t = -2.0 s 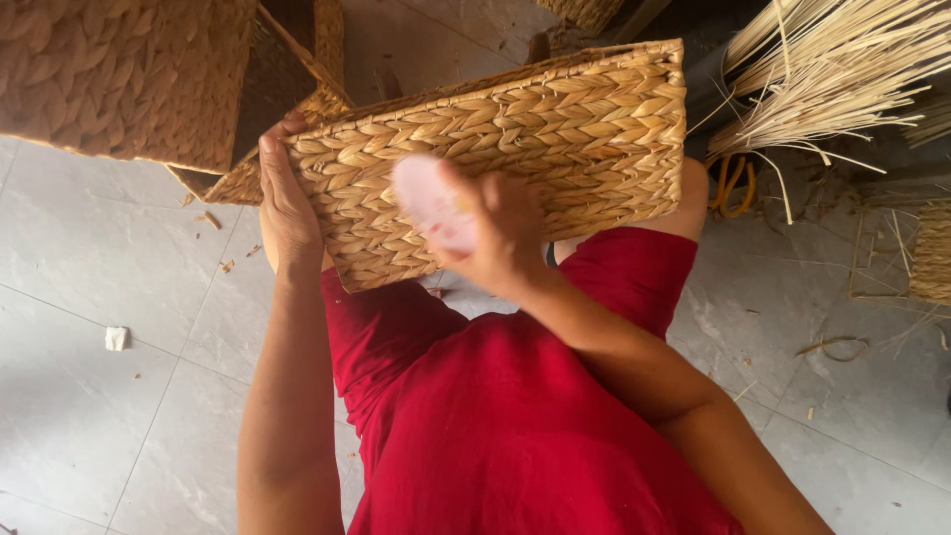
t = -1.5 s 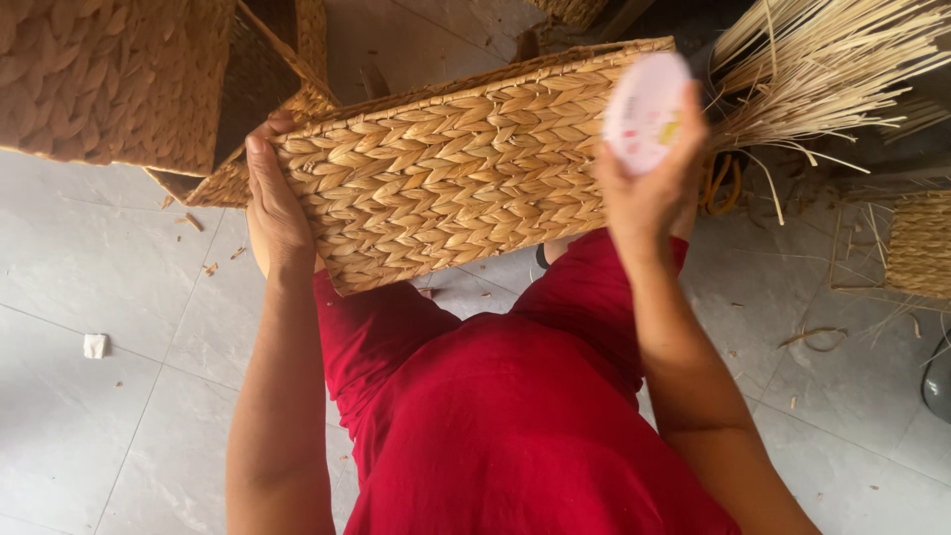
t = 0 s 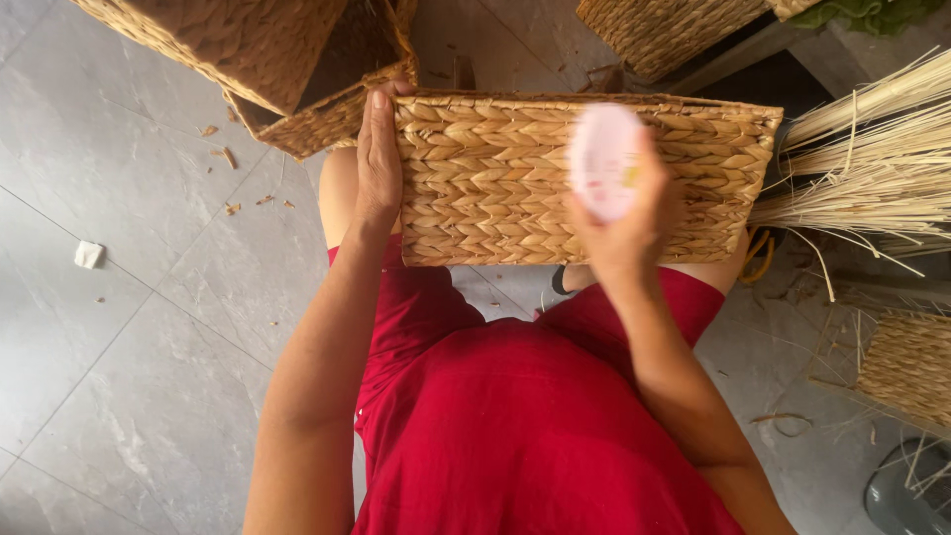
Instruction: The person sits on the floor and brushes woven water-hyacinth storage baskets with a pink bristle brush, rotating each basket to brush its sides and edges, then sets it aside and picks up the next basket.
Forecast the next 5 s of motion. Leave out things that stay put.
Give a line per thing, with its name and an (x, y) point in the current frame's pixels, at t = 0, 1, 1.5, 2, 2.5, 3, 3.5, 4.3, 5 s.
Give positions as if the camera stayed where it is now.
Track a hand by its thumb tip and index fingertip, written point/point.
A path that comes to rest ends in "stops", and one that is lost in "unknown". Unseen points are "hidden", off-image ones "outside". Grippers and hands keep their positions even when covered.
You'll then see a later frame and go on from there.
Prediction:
woven water-hyacinth basket: (572, 178) (577, 181) (575, 175) (564, 177) (553, 183) (558, 188) (634, 210) (594, 281) (595, 312)
pink oval bristle brush: (606, 160) (691, 227) (413, 242) (745, 194) (754, 216) (757, 234) (820, 264) (720, 368) (605, 398)
left hand: (375, 99)/(410, 93) (372, 99)/(408, 94) (369, 96)/(405, 95) (378, 99)/(411, 100) (545, 107)/(554, 69) (760, 143)/(723, 141) (784, 122)/(719, 137) (438, 181)/(464, 212) (498, 257)/(486, 264)
right hand: (566, 193)/(643, 140) (638, 245)/(719, 208) (423, 276)/(438, 204) (699, 213)/(797, 185) (741, 229)/(791, 210) (760, 254)/(784, 223) (830, 287)/(847, 223) (742, 404)/(720, 333) (576, 428)/(661, 400)

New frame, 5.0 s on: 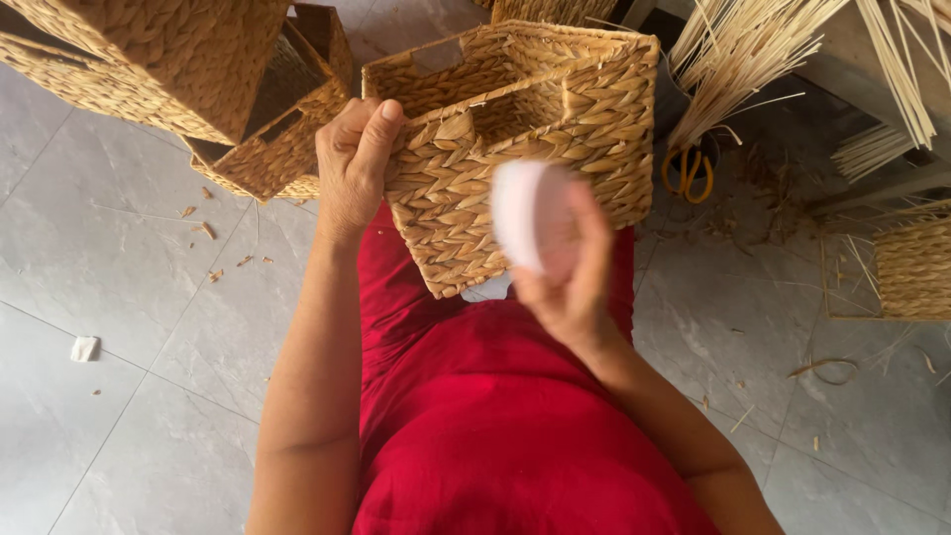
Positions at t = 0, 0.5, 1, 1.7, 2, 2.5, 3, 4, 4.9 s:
woven water-hyacinth basket: (508, 156) (510, 146) (510, 144) (509, 143) (507, 150) (505, 148) (516, 144) (523, 143) (513, 139)
pink oval bristle brush: (533, 217) (428, 248) (432, 246) (444, 238) (642, 147) (570, 150) (500, 165) (556, 207) (624, 183)
left hand: (393, 105)/(398, 140) (396, 107)/(388, 151) (394, 109)/(387, 154) (396, 109)/(389, 154) (402, 109)/(392, 151) (400, 111)/(389, 157) (404, 103)/(396, 147) stops
right hand: (521, 265)/(581, 194) (425, 288)/(447, 214) (426, 285)/(449, 214) (442, 265)/(473, 204) (598, 178)/(679, 129) (546, 181)/(615, 129) (480, 206)/(542, 142) (531, 237)/(596, 190) (585, 216)/(660, 176)

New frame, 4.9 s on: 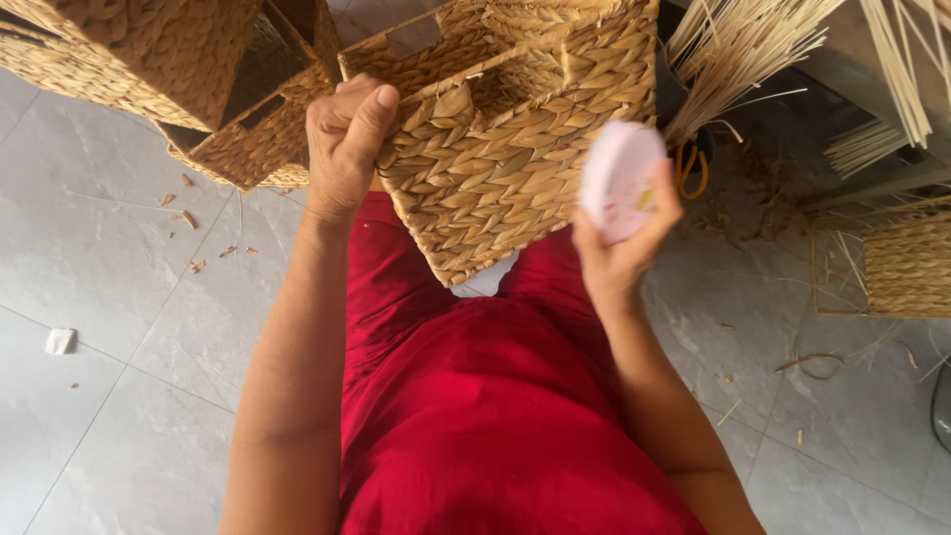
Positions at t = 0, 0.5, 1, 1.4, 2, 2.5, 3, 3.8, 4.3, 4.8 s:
woven water-hyacinth basket: (505, 131) (507, 146) (507, 153) (506, 136) stops
pink oval bristle brush: (621, 180) (461, 255) (643, 195) (540, 197) (436, 232) stops
left hand: (391, 89)/(374, 139) (376, 96)/(353, 141) (389, 99)/(367, 146) (389, 86)/(379, 130) (395, 88)/(392, 129) (391, 86)/(393, 128) (390, 88)/(386, 126) stops
right hand: (579, 213)/(660, 173) (450, 281)/(490, 228) (599, 223)/(689, 186) (498, 237)/(567, 181) (418, 266)/(447, 204) stops

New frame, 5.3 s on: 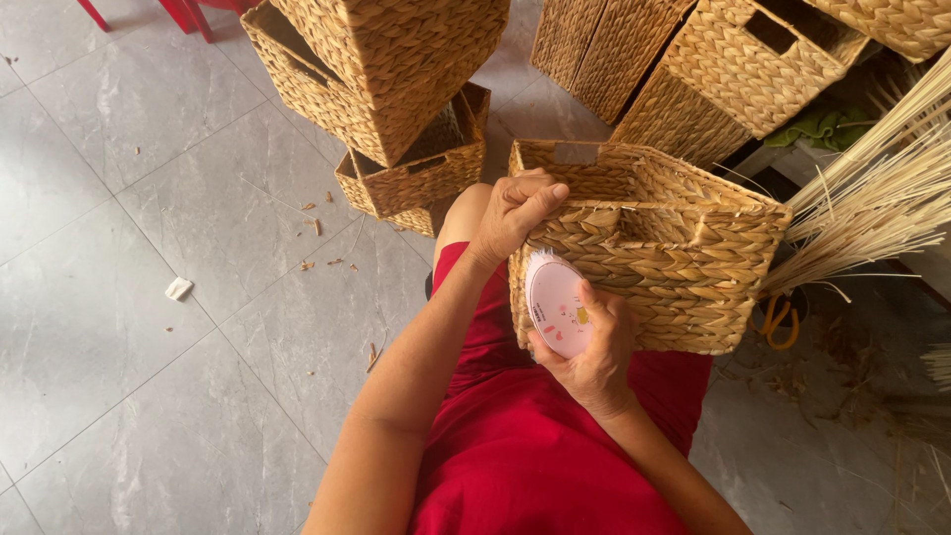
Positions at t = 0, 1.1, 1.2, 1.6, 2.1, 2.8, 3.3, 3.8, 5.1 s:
pink oval bristle brush: (559, 305) (756, 289) (707, 285) (561, 277) (795, 284) (787, 290) (786, 292) (783, 292) (712, 287)
right hand: (531, 329)/(586, 286) (701, 307)/(789, 296) (660, 305)/(745, 285) (541, 304)/(597, 261) (751, 308)/(827, 295) (738, 296)/(823, 301) (736, 297)/(821, 301) (729, 299)/(818, 299) (658, 302)/(751, 289)

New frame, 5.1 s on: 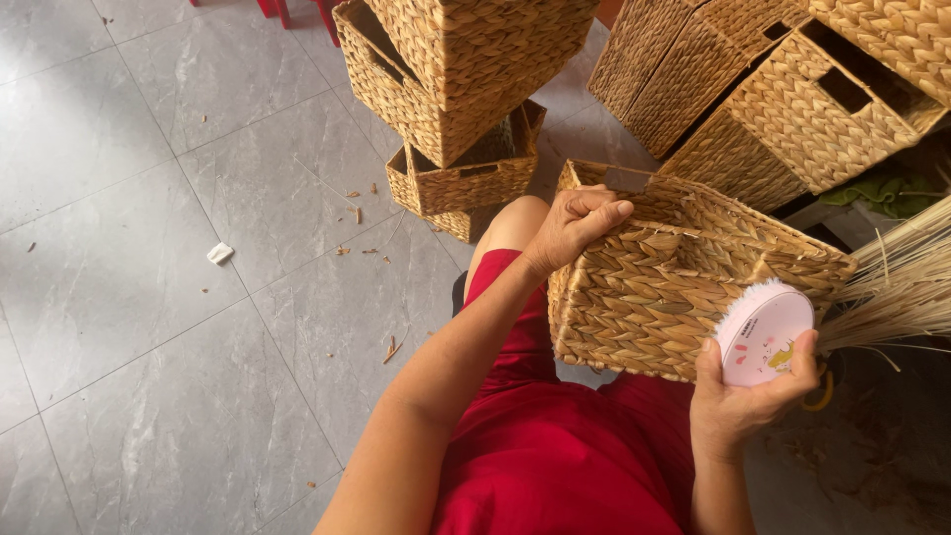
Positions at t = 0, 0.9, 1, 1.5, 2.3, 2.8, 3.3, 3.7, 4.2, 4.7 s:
pink oval bristle brush: (764, 333) (760, 333) (739, 327) (655, 307) (597, 306) (811, 348) (604, 312) (807, 364) (582, 336) (729, 362)
right hand: (705, 339)/(805, 341) (702, 340)/(798, 338) (683, 338)/(779, 329) (620, 326)/(692, 301) (575, 330)/(637, 294) (749, 358)/(843, 358) (583, 337)/(646, 302) (746, 367)/(840, 372) (568, 361)/(624, 321) (680, 371)/(777, 368)

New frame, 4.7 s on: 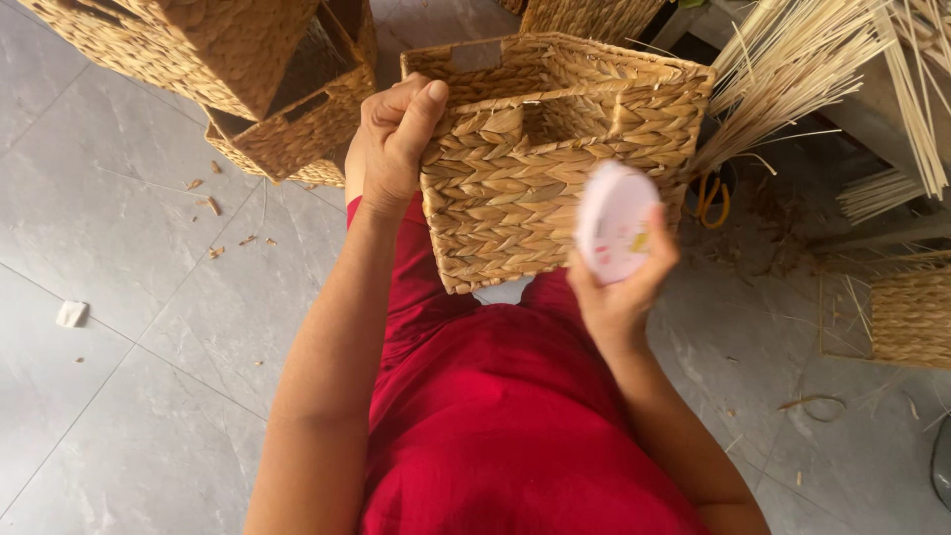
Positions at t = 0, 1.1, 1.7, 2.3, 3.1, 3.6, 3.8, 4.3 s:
pink oval bristle brush: (617, 221) (646, 140) (428, 216) (702, 176) (696, 175) (691, 176) stops
right hand: (577, 248)/(660, 211) (609, 170)/(697, 123) (424, 253)/(474, 181) (653, 204)/(746, 176) (646, 199)/(739, 172) (642, 200)/(734, 173) (642, 201)/(733, 172) (640, 200)/(735, 165)

